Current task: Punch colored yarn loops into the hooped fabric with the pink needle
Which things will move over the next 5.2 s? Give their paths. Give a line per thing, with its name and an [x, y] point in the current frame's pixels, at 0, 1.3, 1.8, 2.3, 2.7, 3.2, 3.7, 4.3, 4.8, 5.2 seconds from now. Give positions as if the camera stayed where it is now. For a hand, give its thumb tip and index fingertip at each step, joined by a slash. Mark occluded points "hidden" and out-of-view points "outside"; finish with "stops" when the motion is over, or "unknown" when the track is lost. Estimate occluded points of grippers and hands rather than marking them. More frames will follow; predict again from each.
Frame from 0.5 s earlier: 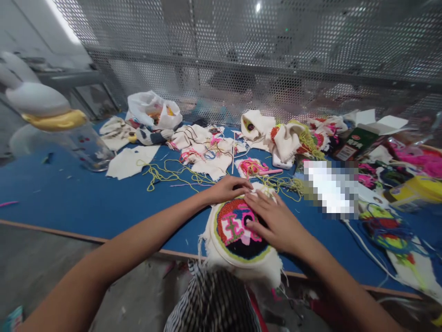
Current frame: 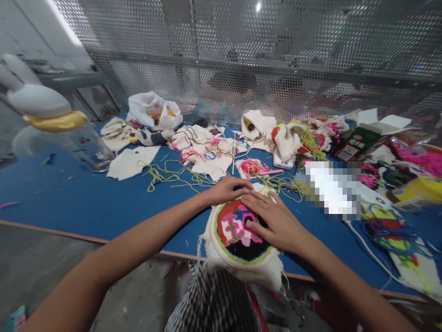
right hand: [238, 236]/[234, 209] [226, 269]/[211, 242] unknown

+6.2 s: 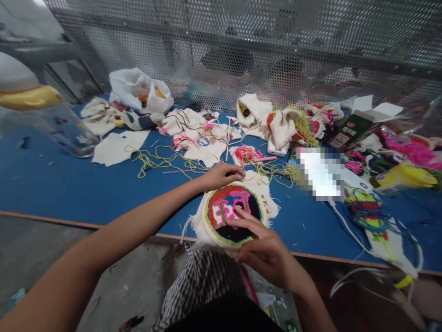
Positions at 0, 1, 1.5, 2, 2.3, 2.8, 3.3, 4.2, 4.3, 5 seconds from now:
right hand: [237, 253]/[230, 254] [231, 259]/[244, 260] [222, 225]/[225, 235] [205, 252]/[205, 258] [223, 214]/[223, 210] [220, 210]/[215, 214] [220, 212]/[215, 209] [371, 273]/[358, 256] [377, 280]/[362, 258] [352, 244]/[341, 233]

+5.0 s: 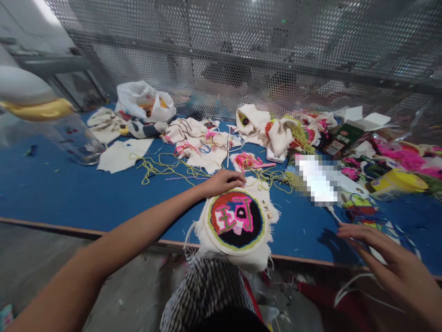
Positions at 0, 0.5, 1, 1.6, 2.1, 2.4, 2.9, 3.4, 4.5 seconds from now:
right hand: [349, 246]/[339, 236] [249, 216]/[239, 213] [235, 218]/[220, 219] [228, 213]/[220, 211] [215, 220]/[215, 220] [210, 223]/[211, 224] [247, 204]/[247, 206] [280, 193]/[278, 193] [267, 210]/[262, 212]

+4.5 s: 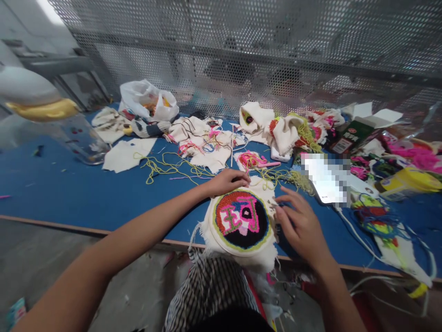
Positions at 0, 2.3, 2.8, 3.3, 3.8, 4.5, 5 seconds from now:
right hand: [273, 211]/[268, 212] [300, 228]/[296, 212] unknown

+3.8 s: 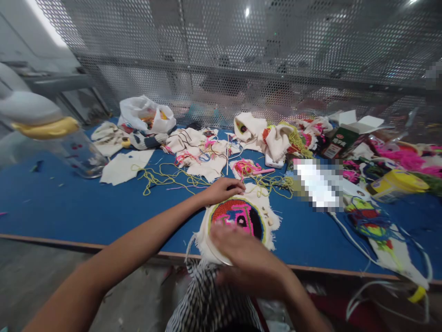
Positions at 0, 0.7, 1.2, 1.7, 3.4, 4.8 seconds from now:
pink punch needle: [264, 171] [264, 171] [264, 171] [264, 171] [275, 149] [272, 185]
left hand: [243, 190]/[246, 191] [243, 189]/[246, 191] [243, 189]/[246, 191] [243, 189]/[246, 191] [281, 164]/[273, 171] [243, 187]/[241, 189]
right hand: [218, 282]/[211, 246] [257, 230]/[253, 214] [256, 221]/[256, 208] [257, 226]/[254, 218] [298, 227]/[292, 227] [251, 192]/[257, 199]

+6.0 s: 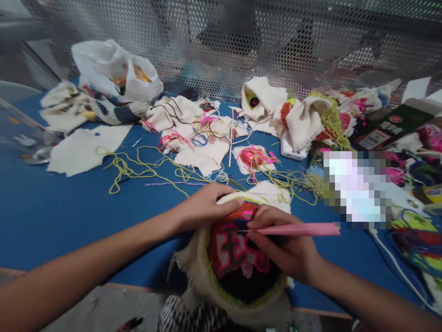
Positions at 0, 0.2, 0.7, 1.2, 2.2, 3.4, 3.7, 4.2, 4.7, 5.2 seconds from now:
embroidery hoop with colorful stitched fabric: [242, 254] [242, 253] [241, 254] [242, 255] [240, 262] [252, 258] [254, 257] [261, 268] [272, 267] [282, 254]
pink punch needle: [296, 230] [298, 233] [299, 241] [302, 229] [287, 258] [283, 298] [273, 282] [264, 257] [297, 272] [308, 282]
left hand: [244, 202]/[240, 211] [243, 201]/[240, 211] [242, 201]/[242, 209] [242, 199]/[239, 210] [235, 199]/[233, 210] unknown
right hand: [252, 234]/[254, 235] [253, 233]/[256, 237] [252, 235]/[252, 239] [254, 232]/[257, 235] [238, 243]/[245, 249] [231, 266]/[236, 277] [234, 259]/[242, 271] [229, 251]/[240, 261] [262, 260]/[258, 265] [268, 252]/[277, 269]

